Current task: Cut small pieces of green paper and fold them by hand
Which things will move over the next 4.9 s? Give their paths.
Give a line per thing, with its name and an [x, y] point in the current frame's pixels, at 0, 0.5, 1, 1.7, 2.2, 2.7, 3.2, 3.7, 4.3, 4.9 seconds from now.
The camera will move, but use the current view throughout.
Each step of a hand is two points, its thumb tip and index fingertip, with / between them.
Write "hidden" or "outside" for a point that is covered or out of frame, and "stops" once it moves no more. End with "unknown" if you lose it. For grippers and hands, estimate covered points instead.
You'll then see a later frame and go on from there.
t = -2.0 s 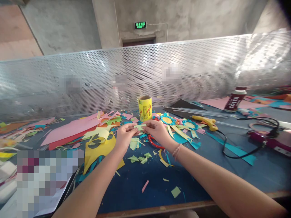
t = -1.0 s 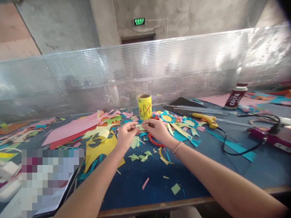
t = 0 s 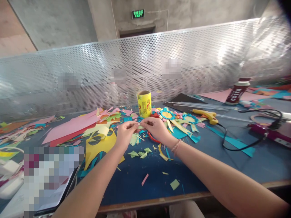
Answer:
red-handled scissors: [152, 136] [152, 136] [152, 136] [152, 136] [152, 136] [152, 136] [152, 136] [152, 136] [154, 133] [151, 126]
small light green paper piece: [140, 127] [139, 127] [139, 127] [134, 128] [137, 127] [137, 127] [135, 125] [138, 124] [136, 125] [132, 120]
left hand: [140, 123]/[139, 124] [139, 123]/[138, 124] [138, 124]/[137, 126] [137, 126]/[136, 128] [134, 124]/[135, 127] [135, 124]/[134, 127] [134, 123]/[132, 124] [138, 126]/[136, 124] [138, 127]/[135, 126] [131, 122]/[130, 123]
right hand: [141, 124]/[139, 125] [141, 124]/[140, 125] [139, 125]/[140, 127] [135, 129]/[137, 127] [139, 125]/[140, 125] [140, 129]/[136, 126] [142, 127]/[138, 124] [143, 124]/[143, 122] [153, 134]/[153, 128] [145, 124]/[150, 123]

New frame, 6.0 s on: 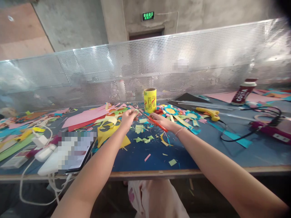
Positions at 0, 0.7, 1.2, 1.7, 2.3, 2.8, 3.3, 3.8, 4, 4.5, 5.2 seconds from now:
red-handled scissors: [151, 119] [151, 119] [151, 119] [151, 119] [151, 119] [152, 119] [158, 122] stops
small light green paper piece: [137, 112] [136, 111] [136, 111] [136, 112] [136, 112] [136, 112] [136, 113] [145, 114] [145, 115] stops
left hand: [138, 111]/[138, 113] [137, 111]/[137, 112] [138, 111]/[138, 112] [138, 112]/[138, 112] [137, 111]/[138, 112] [138, 111]/[138, 113] [136, 113]/[138, 111] [146, 118]/[148, 114] [148, 118]/[150, 114] [149, 118]/[148, 115] [145, 117]/[145, 114]
right hand: [147, 120]/[150, 121] [147, 120]/[151, 122] [147, 121]/[150, 122] [147, 120]/[150, 121] [146, 121]/[150, 121] [145, 120]/[153, 120] [155, 121]/[159, 118] [146, 117]/[148, 117] [146, 115]/[149, 117] [147, 116]/[148, 118] [148, 118]/[149, 115]

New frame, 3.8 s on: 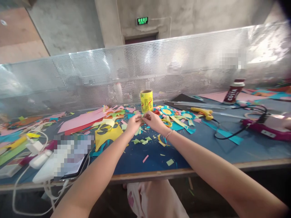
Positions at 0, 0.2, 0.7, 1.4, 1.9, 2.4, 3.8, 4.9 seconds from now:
left hand: [144, 119]/[145, 115] [145, 119]/[147, 115] [146, 119]/[145, 116] [142, 119]/[142, 116] [141, 118]/[139, 117] [140, 117]/[138, 115] [142, 115]/[140, 113] [141, 115]/[139, 111]
right hand: [143, 118]/[145, 118] [143, 117]/[146, 118] [144, 118]/[145, 119] [145, 120]/[146, 116] [145, 117]/[146, 116] [145, 115]/[145, 114] [147, 115]/[145, 113] [145, 116]/[144, 109]

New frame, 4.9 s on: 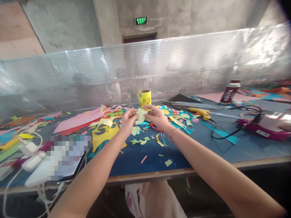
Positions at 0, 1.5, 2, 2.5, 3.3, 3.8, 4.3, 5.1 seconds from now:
right hand: [144, 116]/[142, 108] [145, 114]/[146, 112] [144, 115]/[144, 112] [141, 117]/[142, 108] [141, 115]/[142, 115] [143, 114]/[144, 114] [144, 113]/[145, 114] [142, 114]/[144, 111]

